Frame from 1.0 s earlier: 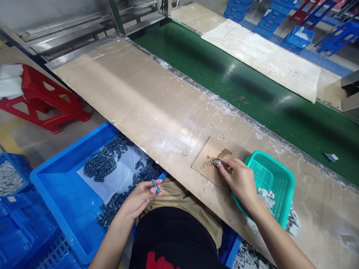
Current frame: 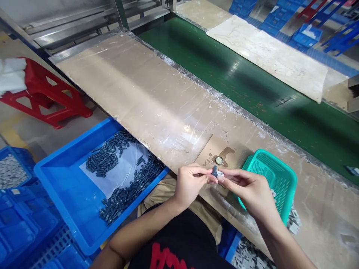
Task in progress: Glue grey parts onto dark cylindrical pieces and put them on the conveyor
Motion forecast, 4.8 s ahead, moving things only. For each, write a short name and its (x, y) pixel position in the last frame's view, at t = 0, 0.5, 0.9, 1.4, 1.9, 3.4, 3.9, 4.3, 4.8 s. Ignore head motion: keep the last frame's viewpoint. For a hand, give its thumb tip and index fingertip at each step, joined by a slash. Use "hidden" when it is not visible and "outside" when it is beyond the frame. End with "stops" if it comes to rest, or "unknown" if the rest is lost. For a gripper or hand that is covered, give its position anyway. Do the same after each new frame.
small grey plastic part: (220, 174) (304, 134) (350, 152) (350, 152) (350, 152) (350, 152) (350, 152) (350, 152) hidden
dark cylindrical piece: (215, 172) (303, 129) (345, 151) (345, 151) (345, 151) (345, 151) (345, 151) (345, 151) hidden
small grey plastic part: hidden hidden hidden (268, 177) (229, 160) (216, 172) (273, 135) (319, 141) (319, 141)
dark cylindrical piece: hidden hidden hidden hidden (134, 174) (212, 170) (268, 132) (315, 139) (315, 139)
left hand: (220, 177)/(216, 175) (168, 152)/(170, 147) (126, 189)/(114, 188) (120, 194)/(119, 197) (136, 178)/(134, 173) (213, 174)/(211, 168) (165, 156)/(166, 153) (124, 177)/(111, 177) (118, 198)/(116, 191)
right hand: (218, 180)/(217, 172) (298, 129)/(301, 131) (264, 180)/(261, 170) (268, 177)/(259, 168) (229, 162)/(228, 158) (215, 177)/(215, 171) (268, 136)/(270, 135) (284, 155)/(284, 154) (253, 186)/(246, 178)

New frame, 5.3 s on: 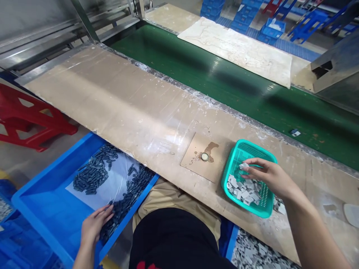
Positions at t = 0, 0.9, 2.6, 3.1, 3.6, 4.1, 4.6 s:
small grey plastic part: (244, 167) (199, 158) (239, 127) (260, 120) stops
dark cylindrical piece: hidden (154, 175) (236, 124) (258, 121) stops
small grey plastic part: hidden hidden hidden (236, 169) (234, 155) (201, 156) (205, 161)
dark cylindrical piece: hidden hidden hidden hidden (105, 210) (130, 182) (170, 172)
left hand: (112, 206)/(110, 207) (162, 177)/(163, 165) (150, 162)/(147, 154) (119, 208)/(113, 208) (107, 211)/(107, 210) (134, 189)/(133, 183) (182, 177)/(183, 171)
right hand: (244, 167)/(243, 165) (207, 159)/(207, 155) (241, 128)/(245, 126) (238, 170)/(239, 165) (234, 159)/(230, 152) (207, 159)/(204, 156) (211, 165)/(211, 160)

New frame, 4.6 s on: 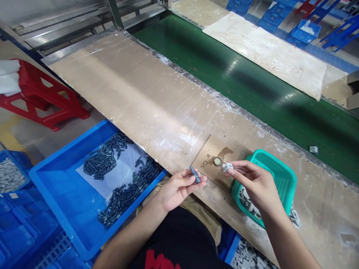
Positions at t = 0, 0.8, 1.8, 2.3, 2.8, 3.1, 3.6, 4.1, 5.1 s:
small grey plastic part: (227, 167) (221, 176) (355, 159) stops
dark cylindrical piece: (195, 174) (216, 173) (350, 154) stops
small grey plastic part: hidden hidden hidden (278, 188) (226, 167) (223, 164) (226, 167) (218, 185) (309, 132)
dark cylindrical piece: hidden hidden hidden hidden (131, 188) (136, 181) (179, 178) (204, 177) (310, 127)
left hand: (196, 179)/(196, 173) (220, 179)/(218, 175) (124, 190)/(118, 187) unknown
right hand: (228, 171)/(227, 166) (220, 180)/(218, 173) (256, 179)/(262, 189) (257, 178)/(254, 170) (223, 163)/(220, 158) (224, 163)/(221, 157) (227, 164)/(226, 159) (216, 184)/(216, 177) (303, 131)/(305, 133)

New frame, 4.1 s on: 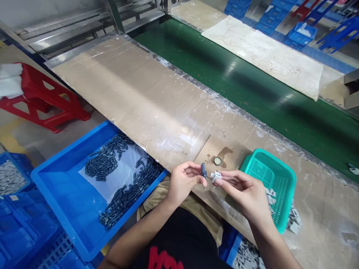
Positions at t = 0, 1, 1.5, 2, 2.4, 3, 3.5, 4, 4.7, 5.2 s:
small grey plastic part: (217, 176) (306, 130) (338, 148) stops
dark cylindrical piece: (204, 171) (306, 126) (336, 151) stops
small grey plastic part: hidden hidden hidden hidden (274, 163) (221, 159) hidden (212, 177) (216, 174) (320, 140)
dark cylindrical piece: hidden hidden hidden hidden (122, 184) (147, 175) (206, 172) (207, 174) (213, 168) (323, 141)
left hand: (211, 180)/(202, 170) (123, 163)/(119, 161) (124, 195)/(121, 199) unknown
right hand: (216, 183)/(216, 176) (301, 130)/(302, 133) (256, 186)/(259, 190) (264, 174)/(256, 171) (235, 164)/(233, 160) (221, 162)/(220, 160) (225, 178)/(226, 173) (218, 184)/(219, 179) (213, 176)/(216, 173) (314, 139)/(317, 141)

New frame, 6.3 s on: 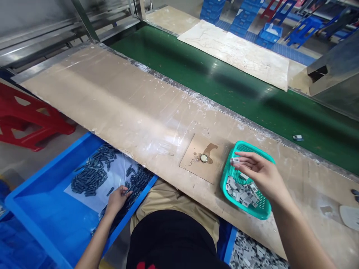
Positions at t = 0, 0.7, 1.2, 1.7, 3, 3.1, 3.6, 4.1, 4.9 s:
small grey plastic part: (236, 161) (205, 158) (203, 178) (200, 178) (294, 131) stops
dark cylindrical piece: hidden (128, 181) (187, 178) (192, 177) (294, 131) stops
small grey plastic part: hidden hidden hidden hidden hidden hidden (248, 170) (217, 157) (199, 158)
dark cylindrical piece: hidden hidden hidden hidden hidden hidden hidden (126, 179) (147, 178)
left hand: (132, 192)/(130, 191) (141, 183)/(141, 180) (198, 177)/(197, 172) (205, 178)/(202, 174) (131, 173)/(127, 166) (136, 179)/(134, 171) (130, 184)/(131, 183) (131, 180)/(128, 178) (150, 177)/(150, 172)
right hand: (235, 165)/(234, 157) (209, 159)/(208, 156) (208, 179)/(208, 173) (205, 182)/(206, 178) (277, 138)/(278, 136) (267, 151)/(266, 147) (244, 172)/(243, 169) (218, 160)/(217, 154) (206, 159)/(204, 154)

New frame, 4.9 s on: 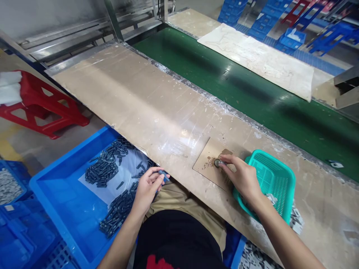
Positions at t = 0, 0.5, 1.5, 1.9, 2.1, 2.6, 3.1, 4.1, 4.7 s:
small grey plastic part: (219, 162) (224, 164) (218, 172) (302, 130) (306, 135) stops
dark cylindrical piece: (164, 176) (190, 171) (213, 169) (302, 135) (303, 139) stops
small grey plastic part: hidden hidden hidden hidden hidden hidden (284, 192) (220, 162) (223, 181)
dark cylindrical piece: hidden hidden hidden hidden hidden (146, 175) (145, 175) (163, 188) (214, 179)
left hand: (165, 175)/(164, 171) (192, 177)/(190, 167) (211, 179)/(210, 168) (136, 160)/(132, 155) (150, 172)/(146, 163) (150, 176)/(150, 174) (145, 174)/(145, 173) (167, 190)/(165, 185) (218, 182)/(213, 175)
right hand: (221, 164)/(219, 158) (228, 166)/(228, 159) (223, 170)/(225, 163) (301, 125)/(301, 125) (302, 142)/(306, 141) (276, 203)/(265, 192) (284, 194)/(277, 185) (223, 164)/(220, 160) (224, 187)/(223, 176)

